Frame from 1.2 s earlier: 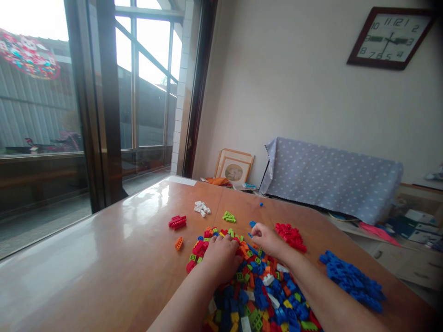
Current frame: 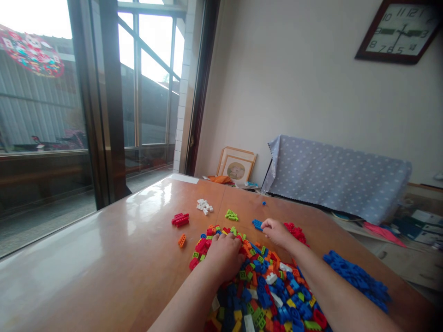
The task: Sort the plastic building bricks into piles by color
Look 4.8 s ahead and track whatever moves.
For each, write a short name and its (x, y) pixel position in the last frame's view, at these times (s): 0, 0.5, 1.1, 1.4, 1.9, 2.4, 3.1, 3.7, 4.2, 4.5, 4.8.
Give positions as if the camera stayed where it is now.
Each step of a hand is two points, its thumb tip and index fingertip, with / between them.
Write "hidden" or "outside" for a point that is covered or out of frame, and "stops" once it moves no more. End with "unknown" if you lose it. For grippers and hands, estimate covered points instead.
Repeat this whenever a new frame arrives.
small blue brick: (259, 246) (258, 245) (256, 247) (256, 241) (261, 228) stops
orange brick: hidden hidden hidden hidden hidden hidden hidden (278, 264) (286, 260) (283, 265) (279, 266)
left hand: (244, 254)/(240, 254) (245, 256)/(240, 254) (244, 255)/(240, 254) (244, 255)/(240, 254) (245, 255)/(241, 254) (244, 254)/(241, 253) (245, 255)/(242, 254) (253, 254)/(248, 256) (260, 253)/(259, 250) (270, 258)/(273, 253) (280, 278)/(284, 258)
right hand: (265, 231)/(262, 231) (266, 250)/(261, 247) (264, 250)/(264, 250) (263, 245)/(265, 246) (259, 224)/(266, 230) (269, 231)/(271, 237) (279, 259)/(271, 254) (285, 277)/(283, 277) (290, 261)/(290, 266) (285, 261)/(281, 268) (283, 263)/(277, 272)

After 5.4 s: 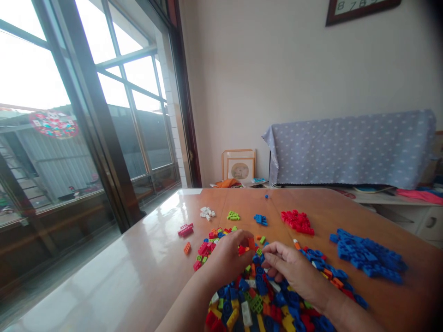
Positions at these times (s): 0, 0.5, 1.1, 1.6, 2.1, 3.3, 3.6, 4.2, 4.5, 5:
orange brick: (242, 249) (211, 221) (205, 220) (192, 229) hidden hidden hidden hidden hidden (181, 250)
long red brick: hidden hidden hidden hidden hidden (202, 250) (202, 250) (204, 247) (210, 236) (252, 254)
left hand: (253, 253)/(256, 243) (215, 227)/(215, 217) (209, 223)/(207, 217) (193, 230)/(193, 225) (189, 248)/(190, 240) (182, 249)/(182, 242) (191, 244)/(194, 240) (204, 249)/(202, 250) (208, 242)/(208, 239) (251, 260)/(254, 240)
right hand: (264, 253)/(262, 259) (269, 253)/(270, 262) (278, 250)/(276, 259) (280, 249)/(281, 258) (278, 250)/(279, 260) (275, 254)/(276, 264) (275, 255)/(278, 266) (275, 257)/(277, 267) (273, 258)/(273, 269) (263, 265)/(255, 250)

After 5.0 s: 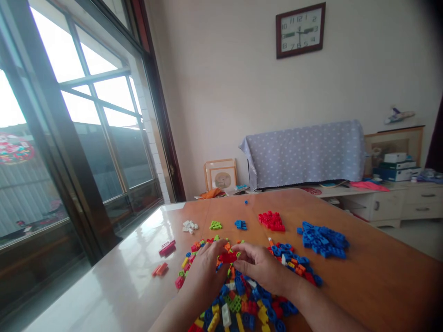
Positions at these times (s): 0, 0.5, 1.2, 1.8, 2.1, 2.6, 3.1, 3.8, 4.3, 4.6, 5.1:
long red brick: (228, 257) (266, 228) (272, 225) hidden hidden hidden hidden hidden hidden hidden hidden
red brick: hidden hidden hidden hidden (190, 262) (191, 261) (189, 251) (218, 257) (266, 222) (274, 228) (272, 228)
left hand: (227, 263)/(228, 244) (210, 251)/(210, 241) (200, 246)/(204, 244) (189, 241)/(193, 239) (174, 244)/(179, 241) (185, 265)/(195, 257) (189, 255)/(193, 251) (218, 264)/(222, 258) (207, 253)/(211, 250) stops
right hand: (235, 264)/(231, 253) (266, 231)/(266, 227) (264, 218)/(268, 220) (263, 216)/(264, 217) (254, 231)/(257, 239) (246, 244)/(250, 251) (244, 245)/(248, 254) (221, 262)/(220, 261) (264, 218)/(267, 220) (270, 216)/(273, 216) (269, 223)/(271, 224)

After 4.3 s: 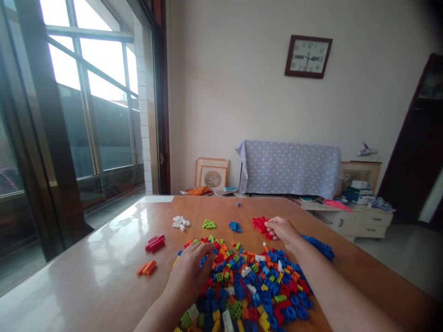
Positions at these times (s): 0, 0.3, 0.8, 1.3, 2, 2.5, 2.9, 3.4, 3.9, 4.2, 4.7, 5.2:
small orange-red brick: hidden hidden hidden hidden hidden (190, 261) (191, 262) (189, 258) (179, 263) (173, 266) (162, 271) (162, 271)
left hand: (213, 255)/(216, 252) (213, 255)/(216, 256) (212, 254)/(216, 255) (212, 253)/(215, 255) (190, 253)/(192, 253) (189, 268)/(195, 264) (193, 270)/(196, 265) (192, 258)/(193, 260) (159, 252)/(159, 253) (158, 258)/(159, 258) (148, 248)/(150, 243) (143, 272)/(149, 268)
right hand: (265, 223)/(267, 226) (268, 222)/(269, 223) (264, 229)/(266, 230) (264, 228)/(264, 230) (258, 241)/(258, 249) (255, 250)/(255, 257) (254, 251)/(255, 259) (257, 249)/(257, 257) stops

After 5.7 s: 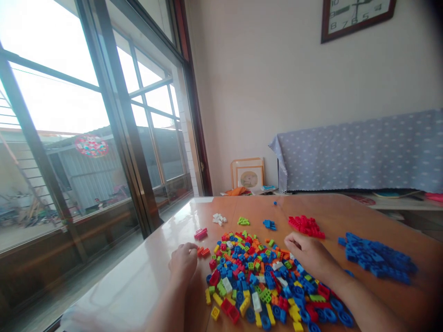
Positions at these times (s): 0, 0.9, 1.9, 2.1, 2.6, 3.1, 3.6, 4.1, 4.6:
small orange brick: hidden hidden hidden hidden (221, 251) (203, 249) (188, 247) (191, 251) (190, 251)
left hand: (193, 251)/(197, 249) (205, 251)/(205, 247) (214, 252)/(219, 249) (224, 257)/(228, 256) (227, 256)/(228, 255) (197, 238)/(195, 240) (185, 246)/(182, 251) (186, 247)/(187, 250) (222, 250)/(224, 251)

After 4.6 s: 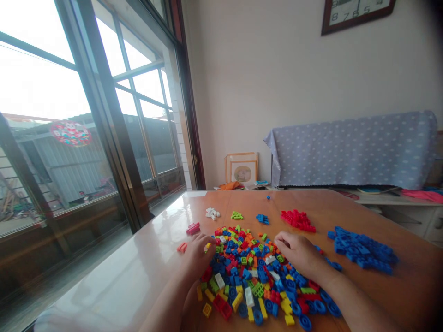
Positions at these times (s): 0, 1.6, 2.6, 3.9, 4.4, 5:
dark red brick: hidden hidden (235, 227) (186, 234) (191, 230) (197, 226)

